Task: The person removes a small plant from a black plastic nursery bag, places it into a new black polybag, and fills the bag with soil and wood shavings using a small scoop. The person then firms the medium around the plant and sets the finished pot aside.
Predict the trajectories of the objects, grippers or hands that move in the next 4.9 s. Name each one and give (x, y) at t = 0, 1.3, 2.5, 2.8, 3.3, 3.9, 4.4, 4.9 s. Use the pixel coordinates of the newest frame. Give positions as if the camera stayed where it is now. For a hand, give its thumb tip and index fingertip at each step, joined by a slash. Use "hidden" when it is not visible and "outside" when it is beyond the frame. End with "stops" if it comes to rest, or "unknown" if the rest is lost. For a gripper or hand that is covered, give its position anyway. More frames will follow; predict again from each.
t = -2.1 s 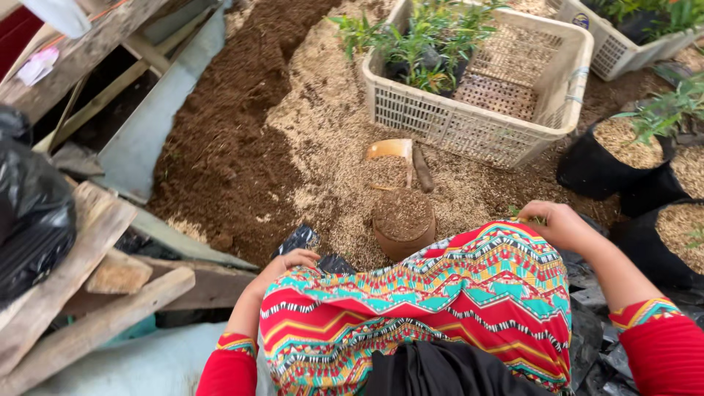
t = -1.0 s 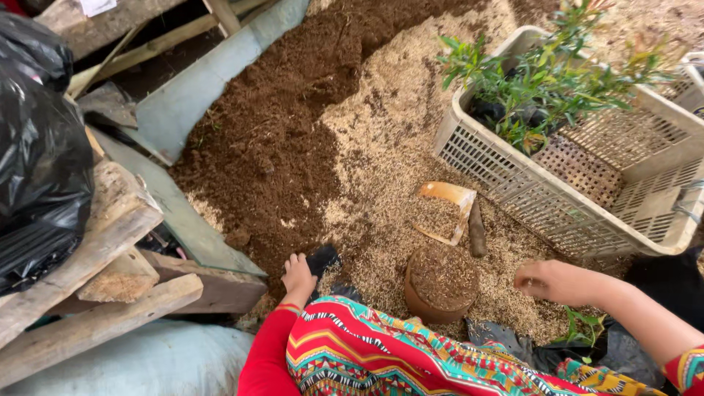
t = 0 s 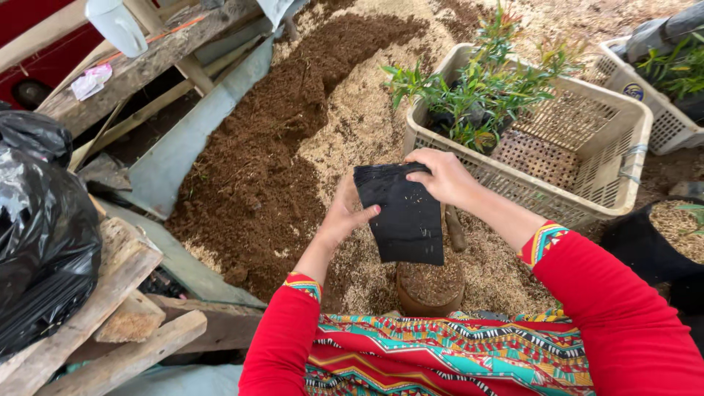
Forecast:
stack of flat black polybags: (403, 212) (427, 216) (372, 201) (334, 235) (289, 280) stops
black polybag: hidden hidden (421, 226) (442, 241) (442, 233) (464, 189) (463, 192) (433, 214)
left hand: (380, 209)/(361, 172) (377, 166)/(413, 181) (348, 180)/(349, 183) (303, 196)/(302, 200) (362, 260)/(361, 219) (417, 204)/(422, 195) (413, 197)/(409, 196) (411, 200)/(392, 202)
right hand: (409, 180)/(407, 163) (416, 172)/(418, 160) (453, 240)/(442, 235) (490, 237)/(479, 231) (464, 189)/(467, 180) (493, 161)/(493, 155) (509, 167)/(528, 146) (469, 191)/(474, 190)

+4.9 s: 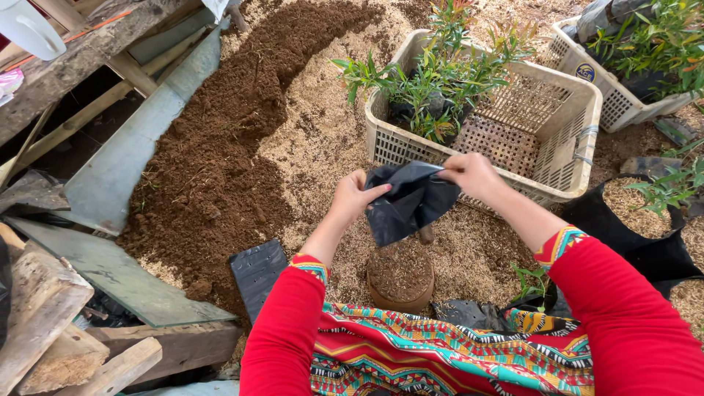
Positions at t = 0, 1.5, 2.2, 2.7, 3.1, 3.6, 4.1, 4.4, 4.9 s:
black polybag: (407, 200) (420, 163) (477, 131) (444, 128) (465, 120) (467, 114) (471, 113) (459, 114) (444, 184)
left hand: (385, 189)/(367, 192) (394, 177)/(392, 158) (430, 205)/(414, 174) (401, 186)/(394, 190) (399, 185)/(387, 173) (401, 194)/(397, 173) (393, 183)/(386, 175) (411, 191)/(407, 185) (388, 154)/(364, 159)
right hand: (440, 176)/(444, 174) (404, 205)/(400, 199) (448, 103)/(439, 103) (443, 111)/(436, 109) (456, 108)/(449, 104) (444, 112)/(439, 107) (454, 104)/(451, 98) (435, 117)/(432, 110) (424, 178)/(421, 169)

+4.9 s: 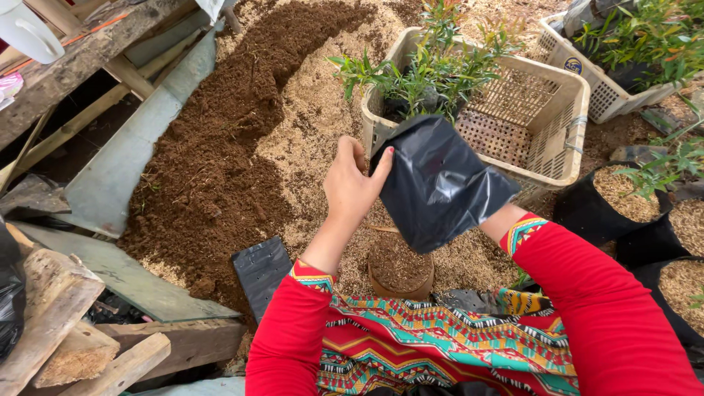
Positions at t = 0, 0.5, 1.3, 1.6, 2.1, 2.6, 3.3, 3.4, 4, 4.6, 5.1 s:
black polybag: (440, 181) (381, 180) (416, 198) (424, 179) (383, 132) (394, 127) (406, 248) (407, 249) (430, 254) (435, 250) (427, 267)
left hand: (384, 152)/(360, 158) (332, 163)/(324, 165) (338, 188)/(342, 171) (392, 221)/(383, 185) (369, 188)/(363, 176) (365, 195)/(352, 181) (385, 251)/(377, 219) (381, 248)/(379, 227) (393, 257)/(385, 237) (395, 248)/(386, 225) (375, 259)/(367, 227)
right hand: (419, 176)/(416, 167) (470, 137)/(465, 132) (435, 144)/(438, 153) (446, 154)/(438, 163) (415, 199)/(406, 200) (417, 183)/(416, 180) (439, 262)/(434, 254) (455, 255)/(449, 246) (436, 271)/(434, 265) (437, 291)/(436, 278) (446, 302)/(422, 291)

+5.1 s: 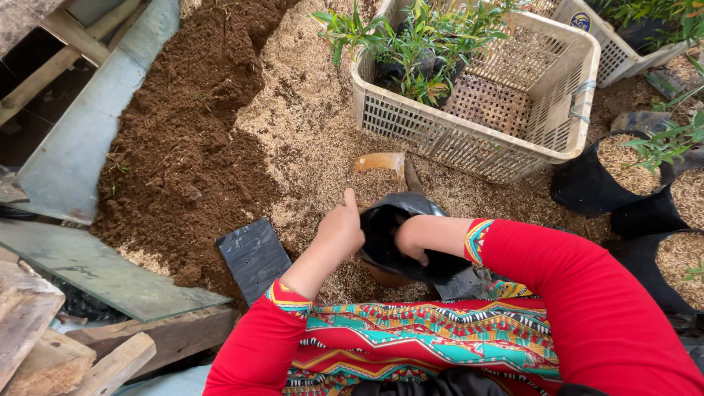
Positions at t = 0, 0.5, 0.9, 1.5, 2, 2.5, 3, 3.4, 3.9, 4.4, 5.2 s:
black polybag: (409, 236) (395, 242) stops
small plant in black nursery bag: hidden hidden hidden (438, 85) (427, 88) (429, 75) outside (505, 87) (409, 160) (390, 155) (406, 167)
left hand: (357, 231)/(348, 199) (351, 247)/(350, 211) (371, 244)/(381, 203) (387, 292)/(395, 291) (387, 308)/(399, 302) (386, 298)/(397, 292) (403, 272)/(406, 267) (437, 235)/(427, 238) (436, 189)/(390, 137) (420, 185)/(349, 136) (422, 207)/(372, 148)
right hand: (428, 268)/(405, 258) (430, 259)/(416, 247) (416, 138)/(408, 141) (443, 107)/(446, 113) (429, 73)/(429, 74) (440, 67)/(434, 56) outside (575, 57)/(580, 58) (460, 142)/(465, 122) (388, 133)/(390, 117) (405, 123)/(401, 90)

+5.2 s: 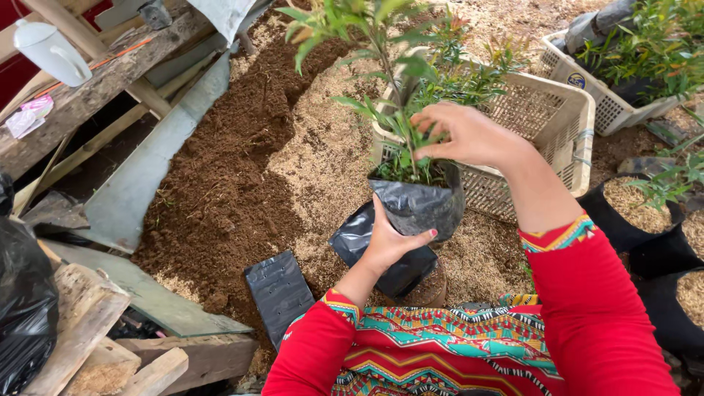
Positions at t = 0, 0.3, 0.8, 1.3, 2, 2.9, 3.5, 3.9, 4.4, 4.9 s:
small plant in black nursery bag: (418, 196) (439, 214) (426, 197) (425, 195) (427, 194) (455, 214) (445, 208) (427, 189) (436, 188) (442, 190)
left hand: (434, 234)/(388, 181) (442, 258)/(410, 192) (438, 238)/(408, 187) (438, 232)/(401, 181) (443, 233)/(395, 177) (455, 260)/(431, 194) (448, 252)/(423, 192) (440, 230)/(402, 179) (451, 234)/(409, 182) (401, 195)/(376, 140)
right hand: (417, 157)/(413, 131) (430, 193)/(400, 181) (426, 161)/(422, 152) (446, 138)/(446, 132) (465, 173)/(450, 130) (437, 154)/(442, 150) (508, 130)/(504, 126) (546, 128)/(545, 122) (488, 158)/(475, 173) (480, 164)/(443, 169)

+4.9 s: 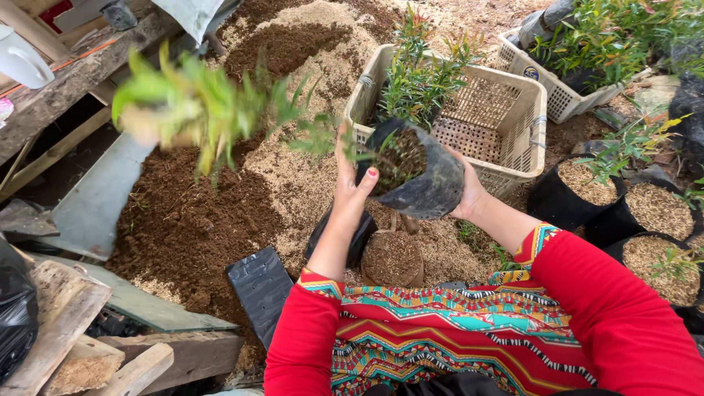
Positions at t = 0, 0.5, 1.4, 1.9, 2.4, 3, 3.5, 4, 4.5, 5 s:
small plant in black nursery bag: (412, 171) (372, 184) (372, 176) (375, 181) (372, 178) (360, 159) (367, 174) (372, 179) (365, 167) (367, 152)
left hand: (374, 174)/(348, 127) (324, 166)/(353, 156) (330, 169)/(370, 156) (335, 168)/(375, 157) (328, 174)/(367, 158) (307, 172)/(329, 146) (328, 170)/(365, 152) (339, 170)/(376, 160) (337, 160)/(384, 148) (325, 160)/(378, 140)
right hand: (446, 147)/(413, 155) (389, 183)/(395, 166) (393, 216)/(372, 128) (392, 215)/(374, 145) (382, 210)/(381, 131) (363, 167)/(384, 125) (387, 178)/(366, 152) (386, 168)/(378, 158) (387, 131)/(379, 130) (394, 104)/(380, 100)

